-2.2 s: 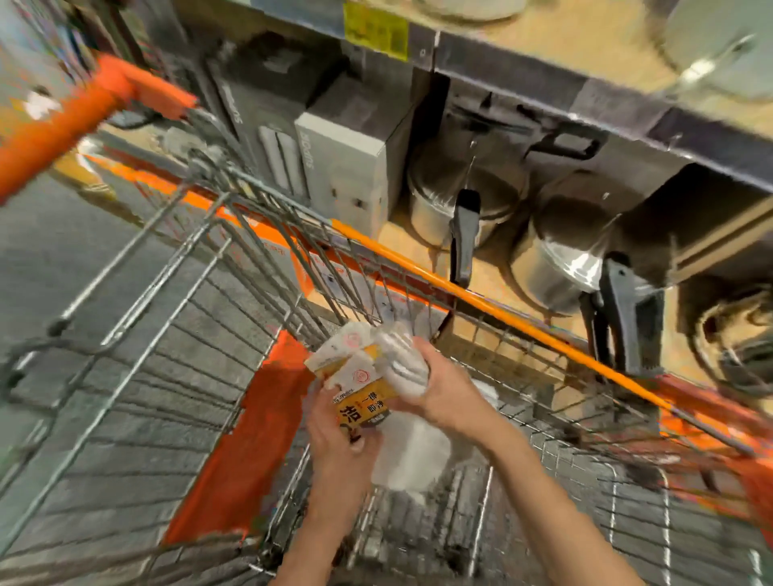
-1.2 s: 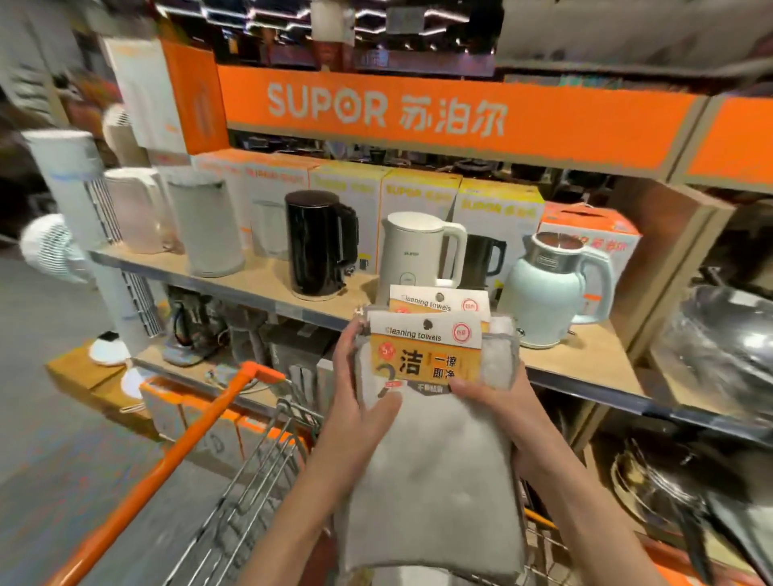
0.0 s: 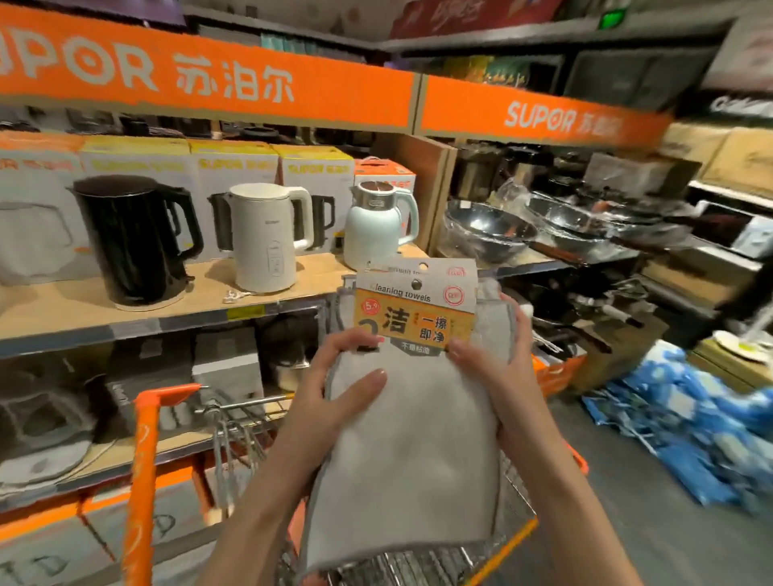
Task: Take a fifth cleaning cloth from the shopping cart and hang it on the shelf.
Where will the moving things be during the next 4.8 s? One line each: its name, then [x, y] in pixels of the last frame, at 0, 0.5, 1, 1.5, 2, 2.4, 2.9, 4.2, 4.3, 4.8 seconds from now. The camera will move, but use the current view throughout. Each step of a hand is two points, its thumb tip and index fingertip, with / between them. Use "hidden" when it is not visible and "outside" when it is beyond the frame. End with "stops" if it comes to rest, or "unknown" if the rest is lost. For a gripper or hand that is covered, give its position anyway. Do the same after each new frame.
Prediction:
white cleaning cloth pack: [411, 429] outside hidden hidden hidden hidden hidden hidden hidden hidden
left hand: [390, 381]/[379, 343] outside unknown
right hand: [445, 352]/[491, 290] outside unknown

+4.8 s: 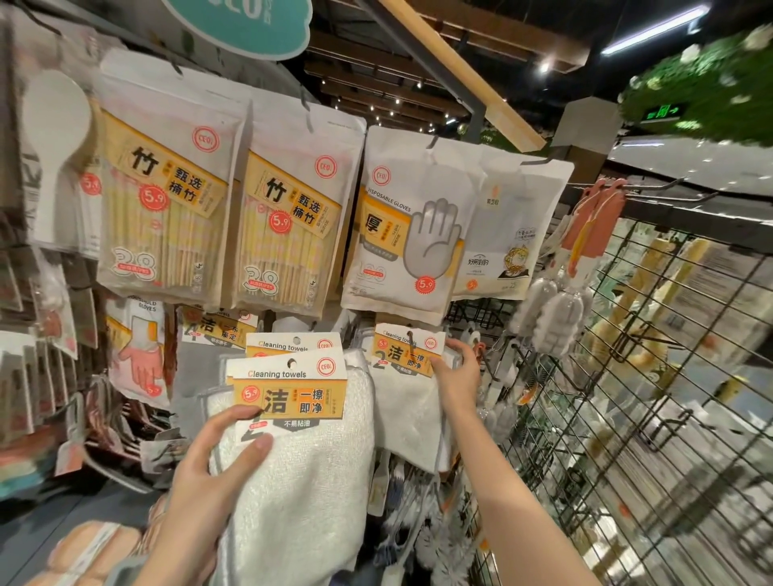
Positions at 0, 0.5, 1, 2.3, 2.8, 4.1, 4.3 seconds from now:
white cleaning cloth pack: [296, 471] [311, 503] [316, 532] [331, 520] [352, 515] [406, 439] [408, 425]
left hand: [274, 435]/[265, 409] [293, 454]/[284, 426] [297, 465]/[283, 411] [289, 442]/[243, 379] [299, 437]/[284, 401] [287, 435]/[276, 415] [281, 432]/[270, 415]
right hand: [432, 356]/[443, 341] [379, 374]/[378, 356] [342, 437]/[366, 393] [385, 420]/[400, 390] [396, 415]/[410, 380] [434, 390]/[453, 359] [429, 382]/[446, 353]

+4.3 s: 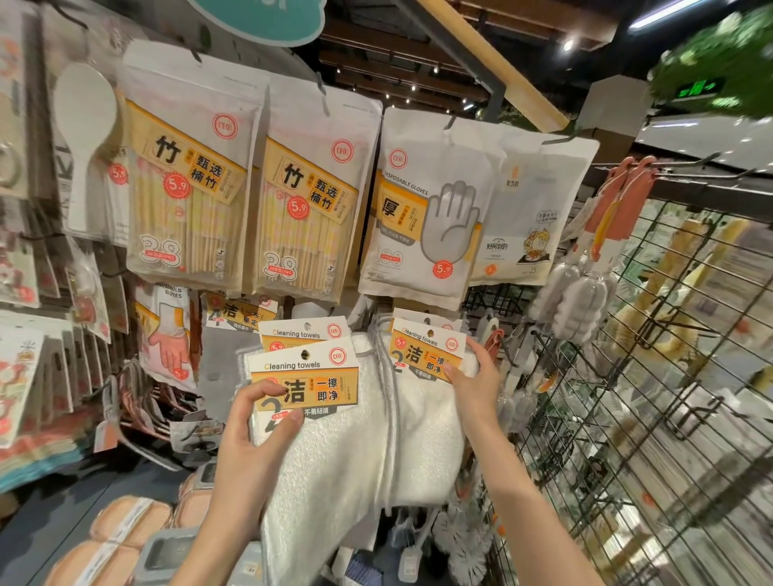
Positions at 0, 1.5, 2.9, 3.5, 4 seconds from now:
white cleaning cloth pack: [425, 408] [429, 340] [429, 340] [429, 340] hidden
white cleaning cloth pack: [320, 453] [340, 478] [359, 490] [394, 463] [419, 424]
white cleaning cloth pack: [304, 332] [330, 348] [309, 360] [304, 450] [309, 446]
left hand: [302, 411]/[291, 394] [331, 434]/[314, 412] [332, 420]/[318, 405] [310, 423]/[298, 407] [281, 441]/[280, 402]
right hand: [447, 367]/[464, 338] [367, 381]/[372, 350] [395, 402]/[410, 380] [433, 386]/[445, 365] [454, 370]/[469, 352]

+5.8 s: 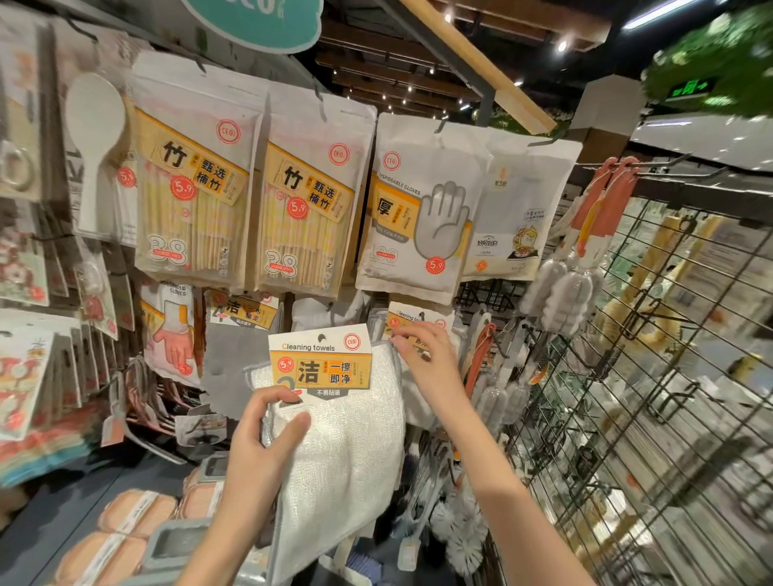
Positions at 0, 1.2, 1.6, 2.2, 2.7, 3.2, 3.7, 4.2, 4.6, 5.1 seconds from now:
white cleaning cloth pack: [417, 369] [420, 328] [420, 328] hidden hidden hidden hidden hidden hidden hidden
white cleaning cloth pack: [332, 441] [359, 469] [363, 459] [393, 438] [407, 410] [409, 401] [418, 372] [414, 369] [418, 340] [418, 340]
white cleaning cloth pack: hidden hidden [285, 390] [308, 450] [320, 445] [326, 434] [331, 428] [331, 437] [336, 451] [345, 471]
left hand: [313, 420]/[302, 403] [320, 426]/[301, 385] [309, 415]/[298, 381] [318, 426]/[299, 382] [311, 414]/[299, 373] [307, 406]/[296, 367] [304, 402]/[292, 364] [304, 411]/[291, 370] [311, 426]/[292, 380] [320, 433]/[289, 386]
right hand: [395, 338]/[389, 331] [388, 383]/[413, 368] [397, 377]/[416, 360] [428, 367]/[449, 357] [440, 352]/[456, 341] [437, 346]/[452, 333] [435, 332]/[439, 322] [425, 346]/[434, 330] [382, 359]/[375, 345] [377, 407]/[404, 385]

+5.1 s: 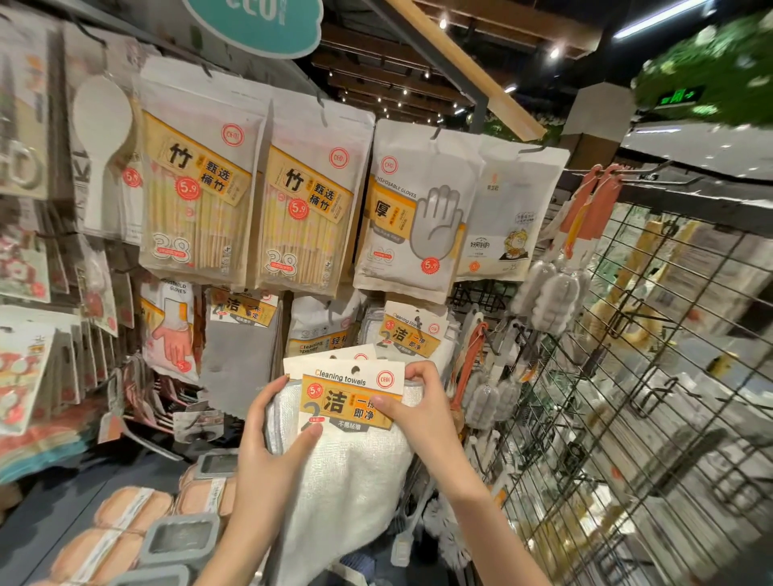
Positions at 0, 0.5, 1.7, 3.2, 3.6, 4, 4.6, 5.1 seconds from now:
white cleaning cloth pack: [344, 459] [365, 452] [404, 395] [407, 371] [411, 364] [410, 331] [410, 331] hidden
white cleaning cloth pack: hidden hidden [319, 412] [326, 421] [331, 430] [338, 438] [352, 438] [398, 410]
white cleaning cloth pack: hidden hidden hidden hidden hidden hidden [304, 366] [317, 414]
left hand: [321, 423]/[292, 378] [327, 420]/[308, 380] [312, 384]/[308, 357] [306, 382]/[289, 347] [314, 393]/[297, 357] [326, 403]/[310, 366] [323, 390]/[302, 366] [311, 383]/[306, 360]
right hand: [374, 399]/[400, 379] [405, 387]/[428, 371] [440, 347]/[453, 333] [426, 338]/[432, 319] [416, 358]/[414, 343] [384, 362]/[381, 348] [392, 382]/[404, 352] [437, 358]/[456, 335]

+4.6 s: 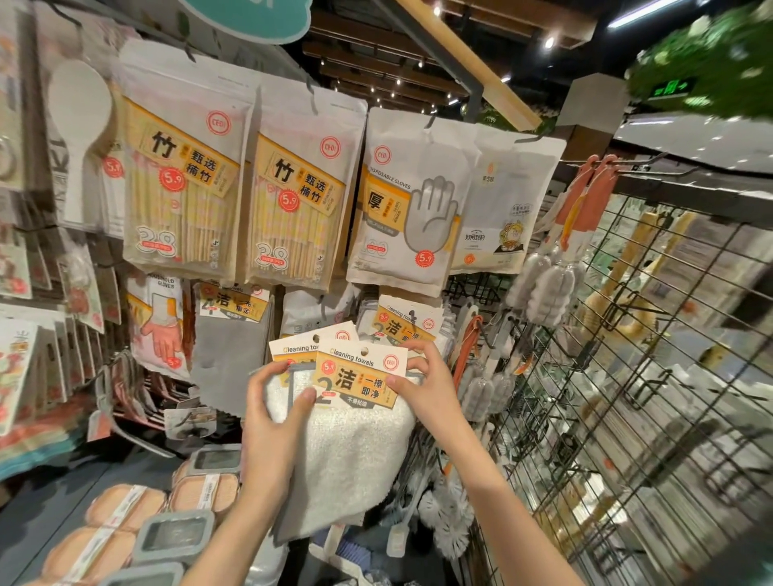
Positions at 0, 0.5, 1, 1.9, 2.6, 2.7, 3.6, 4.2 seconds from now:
white cleaning cloth pack: [347, 435] [393, 405] [400, 392] [407, 363] [409, 359] [410, 360] hidden hidden
white cleaning cloth pack: [296, 362] [310, 411] [321, 397] [337, 383] [344, 382] [347, 382] [406, 375] [413, 355]
left hand: [317, 386]/[294, 362] [304, 379]/[299, 356] [296, 375]/[292, 352] [308, 358]/[304, 336] [318, 355]/[314, 334] [322, 357]/[318, 333] [396, 339]/[398, 317] [394, 348]/[402, 329]
right hand: [387, 378]/[399, 347] [432, 352]/[451, 329] [435, 344]/[451, 324] [418, 338]/[427, 311] [421, 330]/[430, 312] [422, 326]/[429, 314] [434, 341]/[445, 311] [435, 344]/[441, 315]

